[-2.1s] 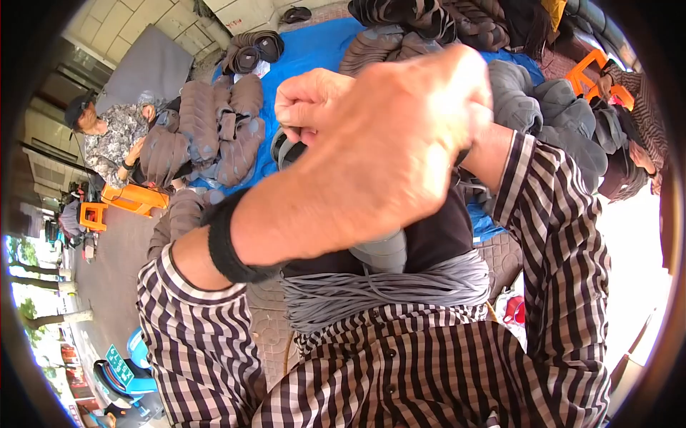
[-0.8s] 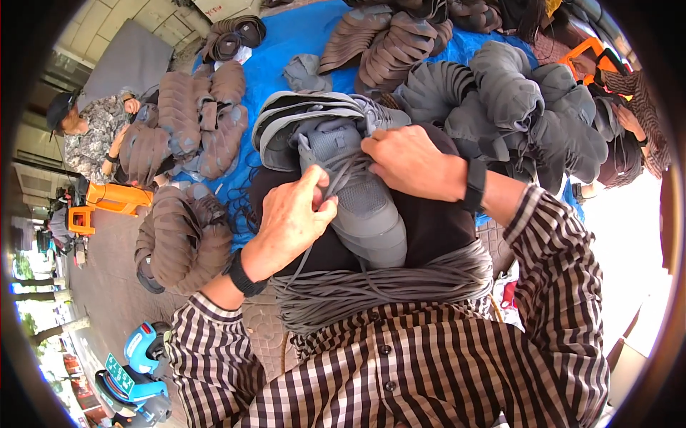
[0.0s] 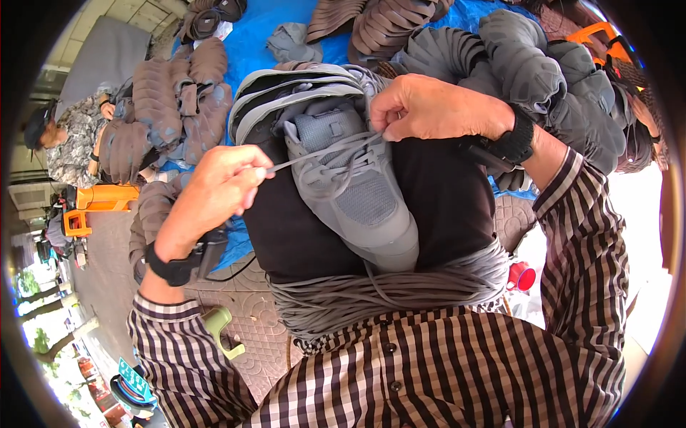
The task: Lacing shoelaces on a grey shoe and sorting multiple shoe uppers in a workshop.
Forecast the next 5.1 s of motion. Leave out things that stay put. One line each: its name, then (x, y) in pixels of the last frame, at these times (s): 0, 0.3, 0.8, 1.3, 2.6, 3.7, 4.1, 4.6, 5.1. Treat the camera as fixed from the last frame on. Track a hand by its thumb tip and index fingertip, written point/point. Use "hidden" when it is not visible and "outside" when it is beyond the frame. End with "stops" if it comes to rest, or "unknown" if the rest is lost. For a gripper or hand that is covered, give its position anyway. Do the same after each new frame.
left hand: (261, 172)/(263, 183) (241, 213)/(240, 225) (176, 219)/(180, 223) (320, 210)/(320, 190) (320, 163)/(324, 157) (294, 161)/(302, 147) (298, 172)/(296, 160) (285, 165)/(283, 155) (303, 168)/(301, 164)
right hand: (386, 135)/(381, 128) (383, 142)/(376, 131) (366, 132)/(366, 129) (360, 135)/(358, 133) (402, 102)/(397, 104) (412, 89)/(403, 85) (377, 122)/(367, 112) (363, 119)/(359, 113) (383, 109)/(367, 104)

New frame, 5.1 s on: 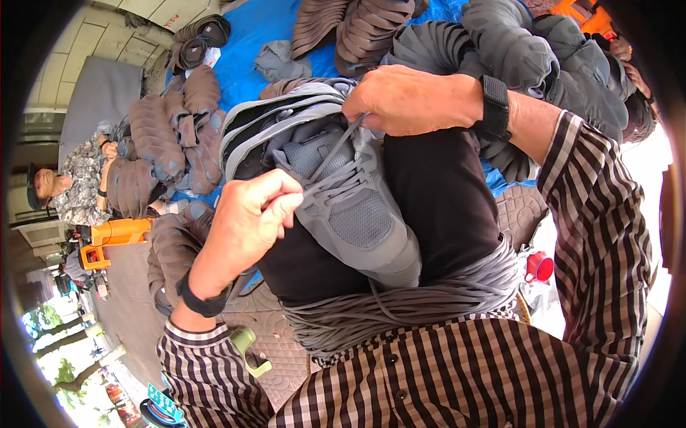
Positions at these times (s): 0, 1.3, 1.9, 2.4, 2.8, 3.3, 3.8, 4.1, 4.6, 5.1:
left hand: (297, 196)/(295, 192) (267, 224)/(267, 211) (241, 224)/(242, 208) (184, 269)/(183, 263) (191, 270)/(190, 268) (209, 266)/(208, 265) (219, 256)/(219, 255) (274, 205)/(272, 200) (285, 181)/(284, 172) (297, 180)/(294, 171)
right hand: (373, 122)/(357, 119) (478, 77)/(473, 72) (498, 72)/(492, 67) (530, 74)/(524, 68) (567, 84)/(561, 75) (396, 119)/(386, 123) (382, 137)/(380, 136) (390, 136)/(391, 135) (382, 141)/(377, 134) (381, 137)/(374, 131)

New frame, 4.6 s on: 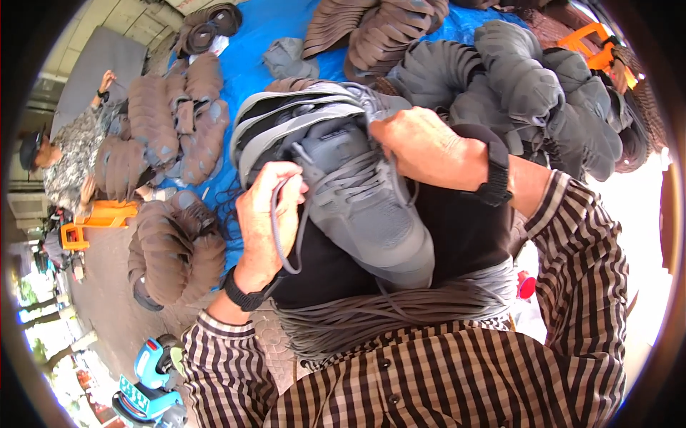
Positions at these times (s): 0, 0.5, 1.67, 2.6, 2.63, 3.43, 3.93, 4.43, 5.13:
grey shoe upper: (364, 201) (366, 204) (370, 205) (366, 222) (366, 222) (364, 216) (362, 217) (369, 217) (381, 222)
grey shoelace: (354, 180) (353, 180) (357, 184) (355, 194) (355, 195) (352, 186) (349, 190) (356, 188) (370, 201)
left hand: (296, 178)/(296, 169) (309, 178)/(309, 169) (293, 193)/(316, 176) (317, 185)/(321, 182) (317, 187)/(320, 185) (318, 164)/(322, 154) (308, 180)/(297, 177) (333, 164)/(321, 165) (377, 150)/(360, 166)
right hand: (396, 150)/(391, 143) (396, 146)/(390, 139) (387, 146)/(372, 143) (372, 155)/(378, 150) (371, 156)/(377, 151) (356, 153)/(360, 148) (351, 154)/(357, 153) (359, 143)/(361, 143) (351, 279)/(335, 264)

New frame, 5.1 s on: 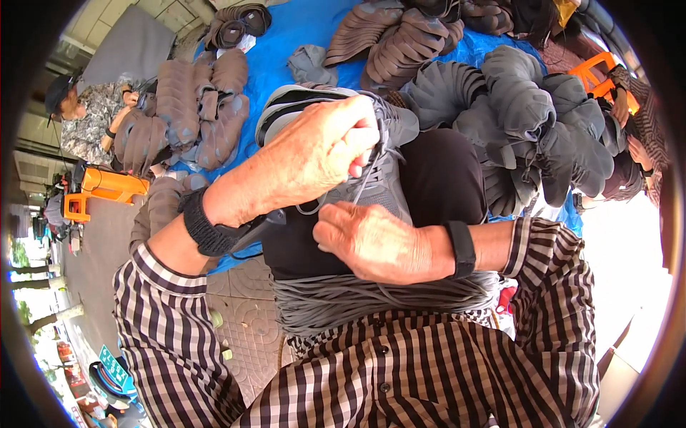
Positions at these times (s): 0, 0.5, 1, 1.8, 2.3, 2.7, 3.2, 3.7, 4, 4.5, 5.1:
grey shoelace: (368, 177) (346, 195) (352, 166) (351, 169) (352, 166) (354, 168) (360, 166) (359, 164) stops
left hand: (376, 131)/(362, 144) (531, 90)/(527, 74) (323, 198)/(315, 188) (277, 176)/(277, 174) (311, 183)/(323, 164) (317, 172)/(325, 170) (322, 171)/(332, 165) (325, 167)/(333, 156) (311, 162)/(321, 143) (314, 154)/(323, 142) (321, 158)/(327, 130)
right hand: (345, 253)/(332, 234) (255, 336)/(249, 334) (398, 163)/(392, 157) (374, 150)/(374, 152) (370, 142)/(360, 135) (368, 138)/(365, 137) (373, 147)/(375, 143) (401, 127)/(401, 121) (411, 120)/(410, 116) (362, 127)/(351, 127) (375, 112)/(368, 112)

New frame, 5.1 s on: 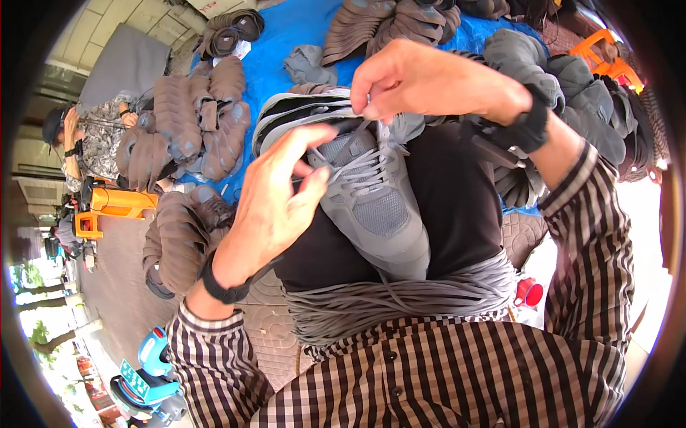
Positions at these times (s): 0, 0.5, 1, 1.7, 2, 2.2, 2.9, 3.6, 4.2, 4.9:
grey shoelace: (357, 170) (359, 222) (354, 180) (356, 182) (355, 182) (354, 183) (357, 185) (359, 183) (352, 182) (354, 177)
left hand: (321, 169)/(325, 139) (430, 150)/(418, 148) (328, 160)/(338, 159) (336, 144)/(336, 143) (333, 144)/(334, 139) (330, 156)/(327, 154) (350, 155)/(343, 156) (345, 152)/(345, 132) (346, 160)/(359, 136) (348, 154)/(358, 134)
right hand: (374, 115)/(367, 115) (491, 60)/(469, 58) (327, 141)/(336, 138) (361, 138)/(354, 132) (361, 142)/(363, 132) (357, 140)/(358, 129) (354, 136)/(355, 131) (357, 136)/(357, 132) (362, 126)/(366, 116) (446, 84)/(467, 103)

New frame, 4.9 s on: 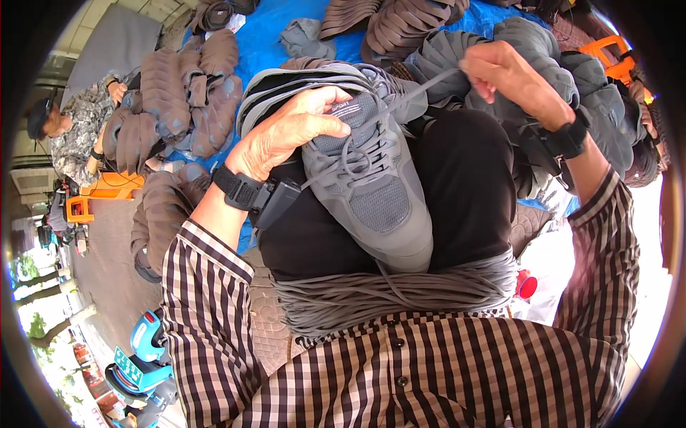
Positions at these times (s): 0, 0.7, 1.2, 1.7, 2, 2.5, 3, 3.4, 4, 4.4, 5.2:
grey shoe upper: (369, 186) (371, 186) (363, 183) (368, 183) (369, 183) (370, 180) (405, 237) (405, 237) (371, 179) (369, 183) (373, 187)
grey shoelace: (356, 158) (361, 158) (351, 153) (353, 156) (355, 155) (353, 151) (156, 241) (399, 212) (359, 157) (357, 161) (360, 163)
left hand: (350, 133)/(361, 111) (343, 152)/(355, 120) (329, 141)/(336, 115) (339, 137)/(329, 103) (346, 142)/(331, 101) (300, 183)/(300, 151) (146, 247)/(144, 180) (238, 191)/(246, 136) (349, 115)/(352, 106) (345, 117)/(353, 111) (340, 115)/(346, 104)
right hand: (463, 65)/(483, 88) (499, 56)/(509, 80) (574, 71)/(578, 95) (466, 39)/(473, 49) (427, 79)/(422, 77) (388, 111)/(383, 106) (189, 270)/(202, 247) (70, 58)/(132, 98) (385, 116)/(381, 116) (374, 119)/(375, 119) (373, 125)/(374, 124)

